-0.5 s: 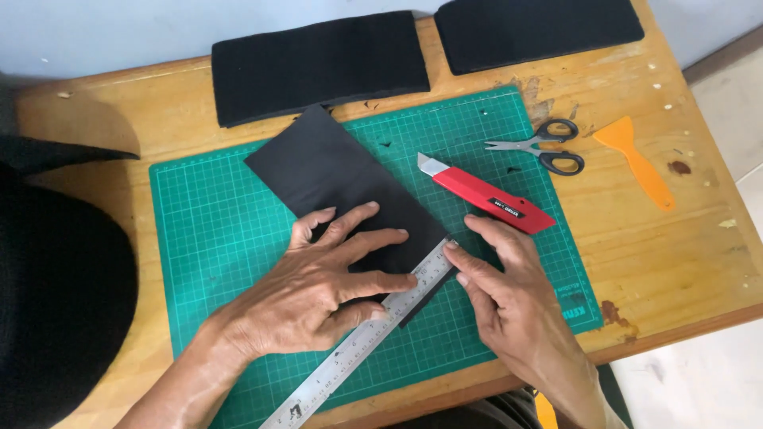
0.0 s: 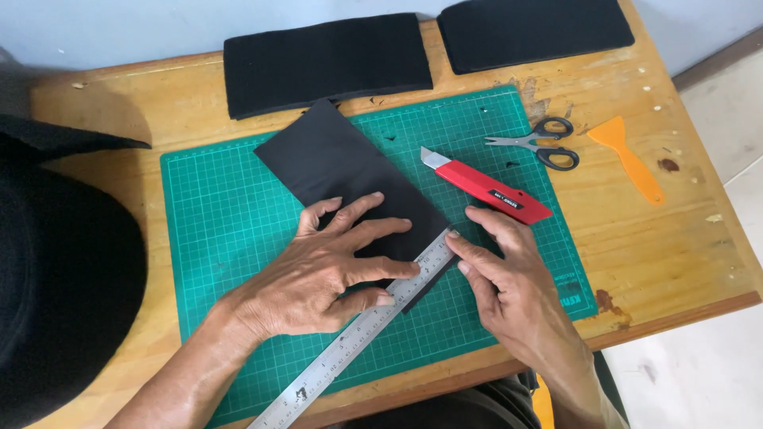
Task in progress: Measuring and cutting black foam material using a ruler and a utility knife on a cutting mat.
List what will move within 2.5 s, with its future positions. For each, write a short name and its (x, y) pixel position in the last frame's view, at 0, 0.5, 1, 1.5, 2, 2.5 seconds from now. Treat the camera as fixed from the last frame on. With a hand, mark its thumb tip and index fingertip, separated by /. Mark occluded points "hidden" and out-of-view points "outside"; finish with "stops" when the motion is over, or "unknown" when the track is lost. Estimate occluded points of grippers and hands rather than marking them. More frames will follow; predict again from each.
steel ruler: (353, 337) (349, 341) (348, 342) (363, 327) (394, 305) (416, 284)
left hand: (388, 300)/(417, 279) (388, 300)/(415, 279) (391, 301)/(420, 279) (392, 295)/(419, 278) (405, 285)/(426, 277) (408, 287)/(428, 264)
right hand: (464, 264)/(446, 235) (466, 263)/(445, 237) (466, 264)/(445, 237) (467, 263)/(448, 234) (532, 236)/(524, 229) (524, 231)/(519, 221)

